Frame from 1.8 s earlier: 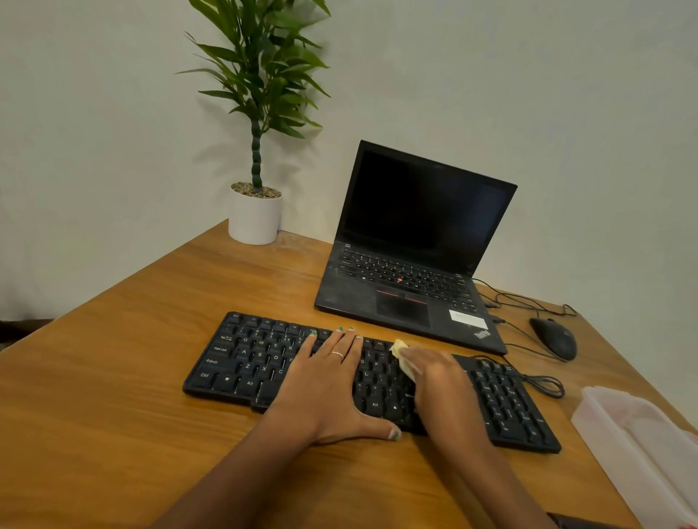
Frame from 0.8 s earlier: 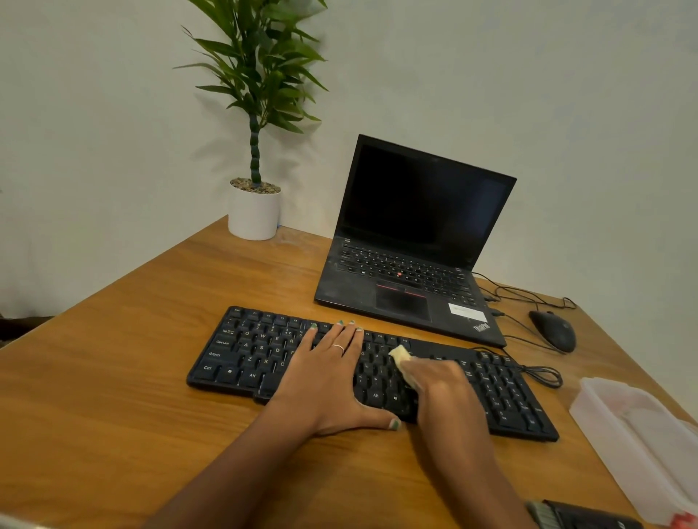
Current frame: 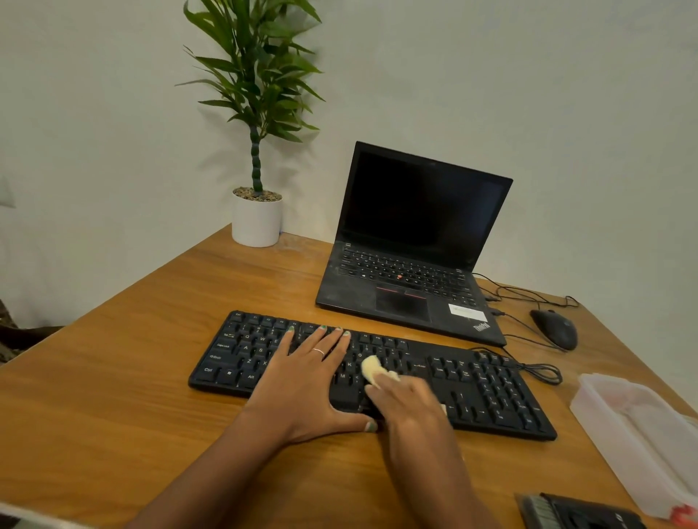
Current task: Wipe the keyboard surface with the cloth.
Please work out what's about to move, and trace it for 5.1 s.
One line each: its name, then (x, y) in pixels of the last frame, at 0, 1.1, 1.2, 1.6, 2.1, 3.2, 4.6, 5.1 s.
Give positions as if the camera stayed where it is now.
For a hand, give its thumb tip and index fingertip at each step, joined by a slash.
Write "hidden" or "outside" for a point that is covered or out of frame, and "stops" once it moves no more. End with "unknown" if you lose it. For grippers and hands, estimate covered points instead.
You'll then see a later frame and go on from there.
pale yellow cloth: (374, 370) (389, 361) (375, 359) (359, 363) (385, 348) (360, 342) (380, 322) (388, 332)
left hand: (375, 418)/(350, 324) (380, 419)/(352, 330) (378, 413)/(353, 329) (378, 412)/(351, 329) (381, 418)/(352, 329) (365, 415)/(334, 324) (364, 408)/(333, 321) (333, 360)/(298, 309)
right hand: (369, 448)/(359, 398) (388, 386)/(374, 358) (370, 391)/(354, 362) (348, 398)/(332, 376) (383, 365)/(372, 341) (361, 375)/(348, 357) (384, 339)/(369, 324) (404, 340)/(387, 324)

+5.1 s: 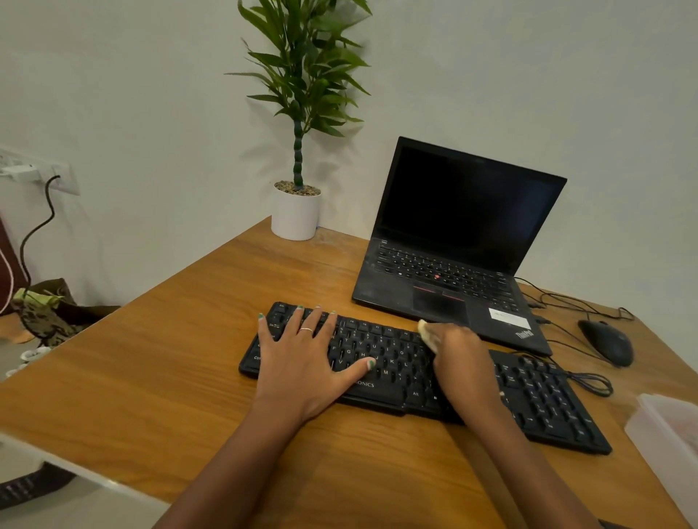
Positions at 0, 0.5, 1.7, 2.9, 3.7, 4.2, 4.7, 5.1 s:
pale yellow cloth: (426, 334) (396, 323) (377, 316) (415, 331) (342, 324) (386, 345) (405, 346) (383, 361)
left hand: (372, 358)/(336, 304) (372, 358)/(337, 305) (375, 358)/(343, 307) (345, 336)/(329, 298) (344, 335)/(330, 299) (344, 337)/(328, 300) (345, 359)/(314, 304) (343, 396)/(305, 309)
right hand: (443, 343)/(425, 325) (398, 345)/(381, 327) (378, 340)/(364, 321) (422, 335)/(402, 314) (350, 343)/(329, 332) (394, 355)/(380, 336) (407, 362)/(393, 343) (391, 387)/(366, 353)

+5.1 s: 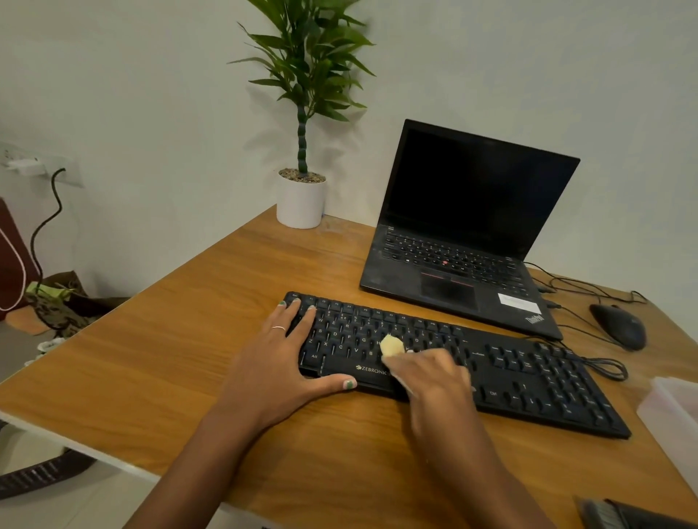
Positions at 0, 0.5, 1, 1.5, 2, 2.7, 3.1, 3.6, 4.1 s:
pale yellow cloth: (393, 347) (508, 367) (503, 365) (538, 378) (531, 372) (535, 351) (494, 348) (407, 312) (364, 312)
left hand: (354, 382)/(314, 297) (354, 380)/(317, 298) (355, 380)/(316, 298) (357, 378)/(317, 297) (356, 379)/(317, 297) (356, 382)/(321, 296) (356, 380)/(319, 297) (357, 382)/(313, 286) (358, 383)/(298, 280)
right hand: (401, 373)/(376, 340) (522, 390)/(497, 347) (518, 393)/(492, 347) (562, 394)/(532, 350) (560, 400)/(523, 353) (543, 353)/(521, 331) (504, 347)/(480, 319) (421, 319)/(408, 303) (391, 338)/(358, 312)

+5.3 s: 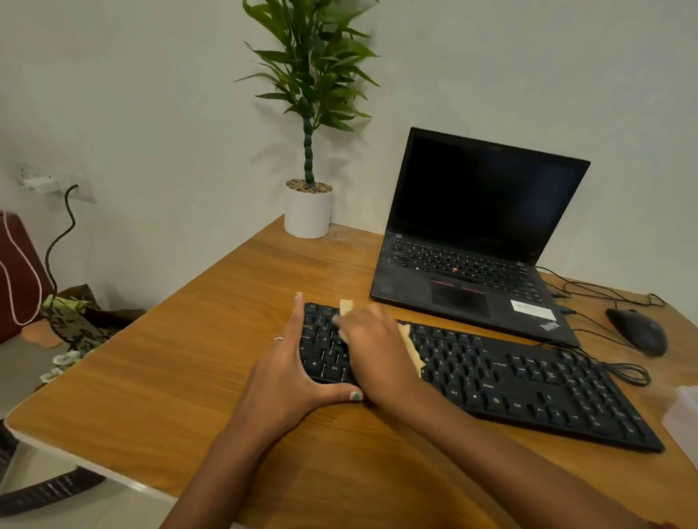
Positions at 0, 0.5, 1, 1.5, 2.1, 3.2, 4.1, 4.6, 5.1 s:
pale yellow cloth: (348, 312) (336, 318) (316, 310) (318, 325) (319, 370) (333, 296) (415, 327) (389, 330) (447, 335)
left hand: (366, 397)/(299, 284) (363, 392)/(289, 280) (366, 379)/(269, 282) (367, 380)/(263, 278) (355, 374)/(288, 287) (385, 386)/(392, 334) (379, 384)/(393, 335) (382, 383)/(395, 336) (461, 413)/(462, 356)
right hand: (346, 331)/(332, 318) (351, 324)/(329, 313) (331, 319)/(305, 311) (345, 333)/(314, 320) (336, 369)/(302, 357) (325, 294)/(319, 285) (396, 306)/(380, 301) (359, 305)/(338, 292) (415, 315)/(403, 302)

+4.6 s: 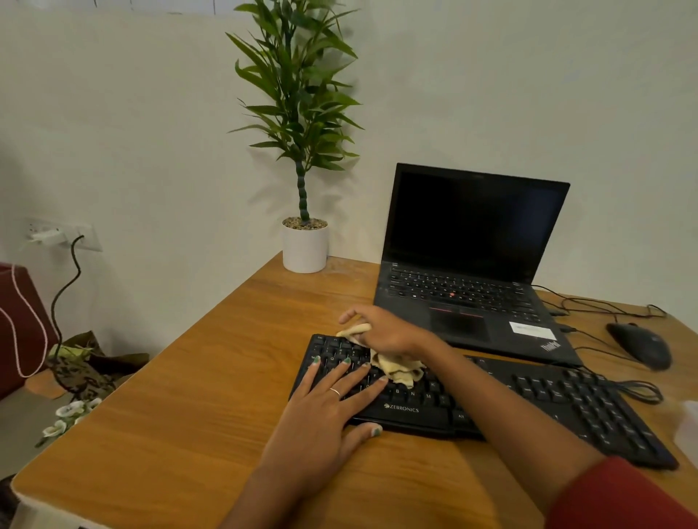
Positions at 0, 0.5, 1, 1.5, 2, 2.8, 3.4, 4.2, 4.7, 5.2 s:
pale yellow cloth: (390, 362) (448, 363) (514, 371) (536, 376) (554, 389) (659, 423) (691, 475) (655, 476) (657, 477) outside
left hand: (384, 419)/(394, 370) (465, 446)/(462, 386) (470, 432)/(474, 392) (471, 431)/(478, 389) (521, 448)/(512, 385) (524, 440)/(518, 383) (525, 441)/(520, 384) (542, 439)/(515, 371) (537, 432)/(508, 364) (534, 417)/(505, 365)
right hand: (359, 338)/(338, 327) (415, 345)/(401, 333) (485, 357)/(468, 349) (504, 360)/(484, 353) (508, 359)/(488, 354) (627, 387)/(599, 386) (669, 414)/(633, 378) (613, 409)/(607, 374) (625, 418)/(611, 365) (593, 442)/(582, 405)

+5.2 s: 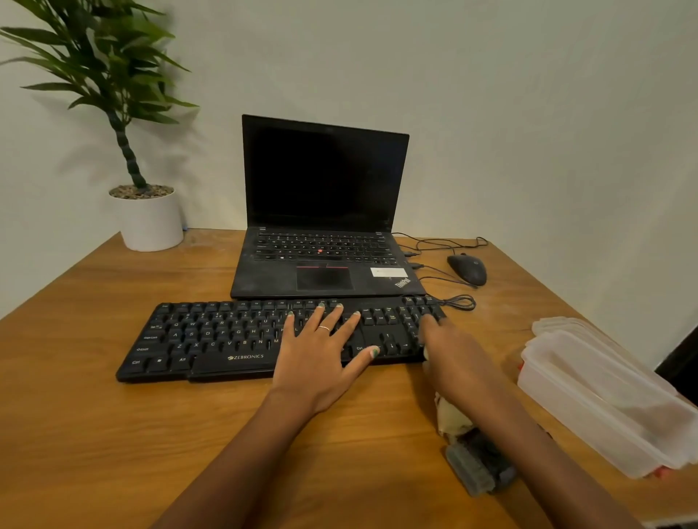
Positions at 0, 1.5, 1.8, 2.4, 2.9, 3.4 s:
pale yellow cloth: (449, 414) (327, 392) (320, 396) (286, 404) (256, 396) (258, 380)
black cleaning brush with grey bristles: (485, 460) (499, 449) stops
left hand: (377, 346)/(360, 306) (334, 322)/(326, 295) (333, 323)/(325, 296) (226, 300)/(219, 302) (219, 285)/(232, 306) (203, 267)/(228, 304)
right hand: (425, 353)/(417, 326) (323, 424)/(304, 382) (325, 445)/(300, 394) (276, 472)/(259, 418) (265, 450)/(237, 423) (209, 422)/(202, 407)

